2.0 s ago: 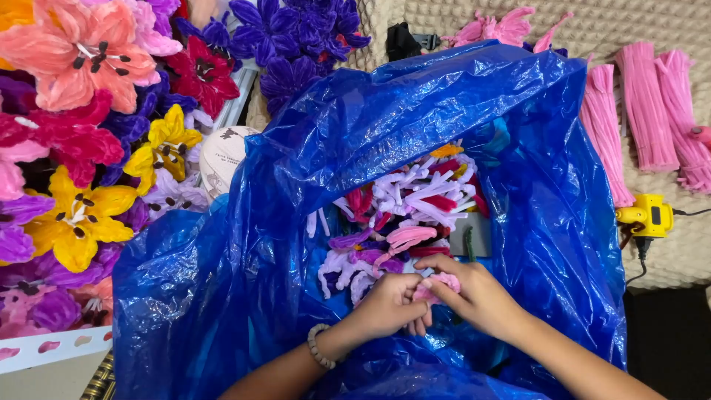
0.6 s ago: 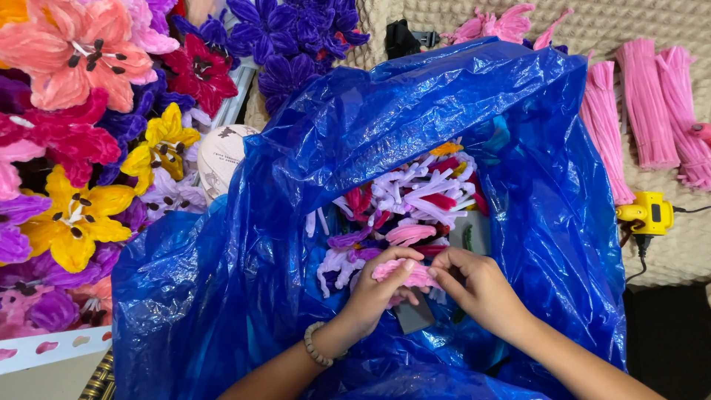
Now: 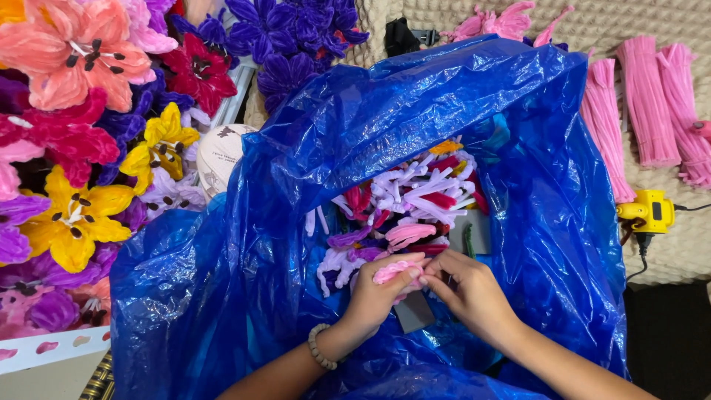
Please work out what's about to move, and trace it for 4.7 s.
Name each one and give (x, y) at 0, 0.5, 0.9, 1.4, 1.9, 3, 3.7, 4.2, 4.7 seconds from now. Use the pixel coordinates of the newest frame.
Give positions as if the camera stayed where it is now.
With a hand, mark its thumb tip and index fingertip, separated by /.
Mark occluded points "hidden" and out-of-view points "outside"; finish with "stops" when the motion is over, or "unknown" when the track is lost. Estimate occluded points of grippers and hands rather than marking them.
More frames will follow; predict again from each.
pink pipe-cleaner petal: (399, 273) (396, 272) (396, 272) (391, 269) (390, 269) (401, 271) (387, 264) (388, 269) (396, 288)
left hand: (417, 270)/(423, 253) (414, 266)/(418, 267) (408, 261)/(403, 271) (417, 267)/(408, 264) (415, 263)/(405, 258) (426, 274)/(425, 270) (406, 256)/(408, 257) (407, 260)/(408, 260) (424, 280)/(422, 278)
right hand: (420, 280)/(425, 282) (419, 286)/(425, 287) (420, 285)/(428, 287) (421, 282)/(429, 279) (423, 277)/(421, 274) (429, 277)/(428, 280) (415, 288)/(418, 260) (409, 294)/(415, 260) (423, 284)/(427, 283)

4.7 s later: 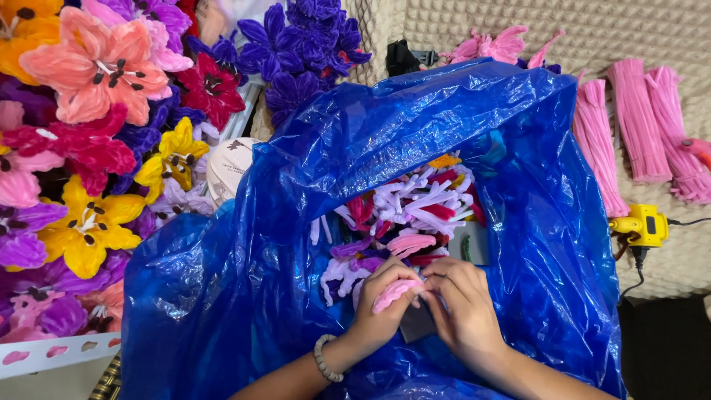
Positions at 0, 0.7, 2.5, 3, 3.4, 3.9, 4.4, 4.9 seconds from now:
pink pipe-cleaner petal: (397, 293) (416, 305) hidden hidden hidden hidden hidden hidden
pink pipe-cleaner petal: (410, 243) (410, 243) (410, 243) (410, 243) (410, 243) (410, 243) (414, 246) (436, 245)
left hand: (423, 286)/(421, 284) (364, 278)/(399, 262) (405, 269)/(416, 279) (401, 267)/(414, 279) (403, 280)/(414, 293) (406, 267)/(419, 278) (408, 252)/(411, 238) (436, 248)/(442, 245)
right hand: (422, 290)/(426, 288) (451, 300)/(438, 298) unknown

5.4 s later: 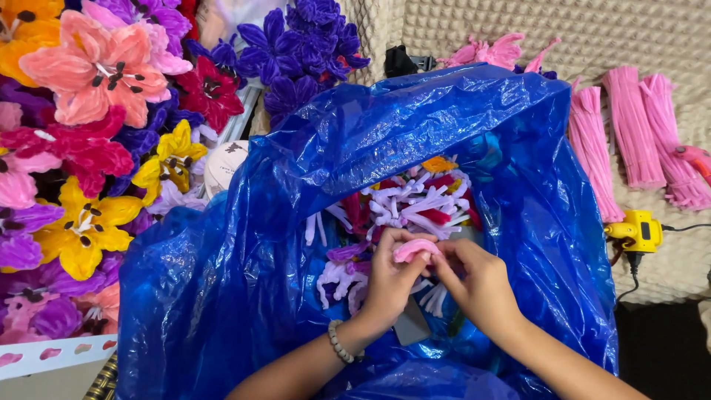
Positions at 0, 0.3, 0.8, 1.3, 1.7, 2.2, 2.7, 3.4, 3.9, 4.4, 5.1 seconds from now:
pink pipe-cleaner petal: (416, 249) (417, 250) (411, 247) (411, 254) (417, 264) (409, 253) (433, 247) (422, 276) (427, 254) (419, 252) (431, 279)
left hand: (427, 253)/(418, 242) (432, 251)/(433, 245) (426, 249)/(429, 242) (437, 260)/(433, 248) (442, 268)/(437, 245) (423, 245)/(418, 238) (427, 247)/(428, 235) (427, 250)/(432, 247) (427, 251)/(437, 251) (420, 248)/(430, 255) (435, 279)/(436, 290)
right hand: (432, 261)/(432, 250) (435, 257)/(436, 252) (437, 254)/(431, 260) (444, 262)/(436, 267) (447, 266)/(441, 273) (428, 260)/(428, 262) (433, 250)/(433, 257) (430, 258)/(436, 269) (435, 248)/(439, 240) (434, 256)/(439, 263) (441, 265)/(437, 265)

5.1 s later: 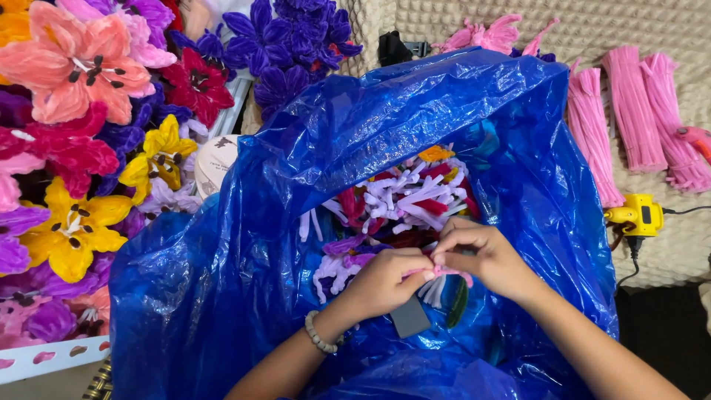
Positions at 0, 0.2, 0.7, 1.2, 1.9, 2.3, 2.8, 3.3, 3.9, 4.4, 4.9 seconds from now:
pink pipe-cleaner petal: (424, 271) (405, 261) (417, 274) (421, 278) (394, 257) (397, 248) (412, 253) (407, 255) (405, 256) (405, 269) (405, 270)
left hand: (430, 271)/(432, 282) (419, 259)/(425, 264) (426, 265)/(428, 279) (424, 281)/(416, 296) (399, 233)/(411, 231) (402, 231)/(410, 221) (405, 243)/(412, 260) (429, 240)/(418, 256) (417, 246)/(410, 270) (429, 253)/(435, 270) (425, 261)/(434, 259)
right hand: (436, 257)/(432, 257) (427, 257)/(430, 262) (437, 244)/(434, 246) (433, 257)/(431, 254) (441, 238)/(442, 240) (410, 273)/(413, 264) (422, 254)/(413, 264) (415, 257)/(408, 263) (414, 260)/(408, 270) (407, 277)/(403, 289) (408, 275)/(409, 291)

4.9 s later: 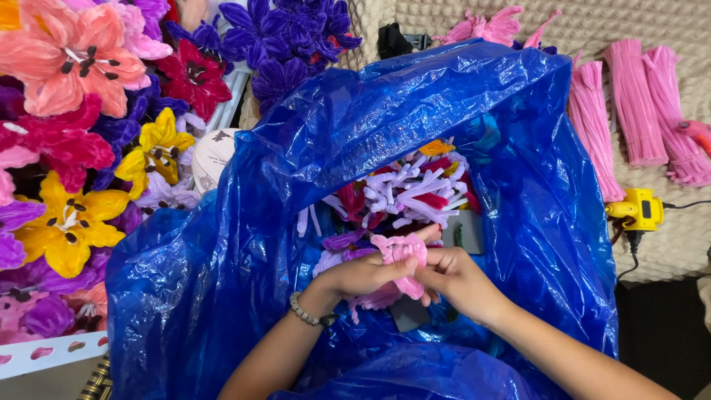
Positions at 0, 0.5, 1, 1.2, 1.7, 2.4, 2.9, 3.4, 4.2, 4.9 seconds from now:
pink pipe-cleaner petal: (405, 264) (402, 267) (403, 273) (399, 268) (419, 307) (441, 266) (447, 250) (441, 257) (435, 260) (432, 272)
left hand: (426, 256)/(434, 254) (428, 269)/(443, 251) (426, 268)/(454, 247) (417, 250)/(444, 239) (440, 317)/(458, 329) (448, 297)/(462, 313) (448, 270)/(452, 298) (443, 278)/(444, 284) (444, 279)/(436, 291) (450, 288)/(467, 274)
right hand: (408, 270)/(409, 286) (401, 277)/(399, 291) (405, 282)/(402, 303) (423, 270)/(422, 279) (406, 310)/(373, 263) (439, 243)/(401, 251) (457, 220)/(416, 227) (436, 230)/(412, 267) (429, 238)/(404, 251) (431, 243)/(390, 247)

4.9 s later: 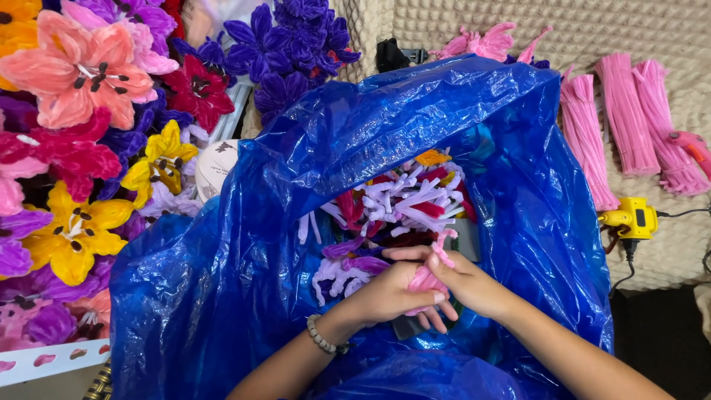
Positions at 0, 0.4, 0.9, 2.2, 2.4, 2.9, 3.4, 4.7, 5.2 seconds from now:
pink pipe-cleaner petal: (429, 279) (420, 275) (408, 285) (407, 287) (405, 288) (394, 300) (387, 304) (396, 273) (396, 275)
left hand: (446, 294)/(463, 280) (438, 283)/(439, 297) (428, 295)/(420, 312) (429, 286)/(427, 300) (429, 288)/(422, 300) (422, 298)/(417, 306) (417, 301)/(412, 314) (418, 271)/(421, 272) (416, 272)/(421, 274)
right hand: (427, 250)/(387, 255) (427, 256)/(408, 252) (432, 296)/(411, 265) (433, 284)/(424, 271) (436, 283)/(430, 276) (427, 293)/(430, 286) (427, 296)/(439, 298) (416, 278)/(419, 269) (426, 277)/(413, 259)

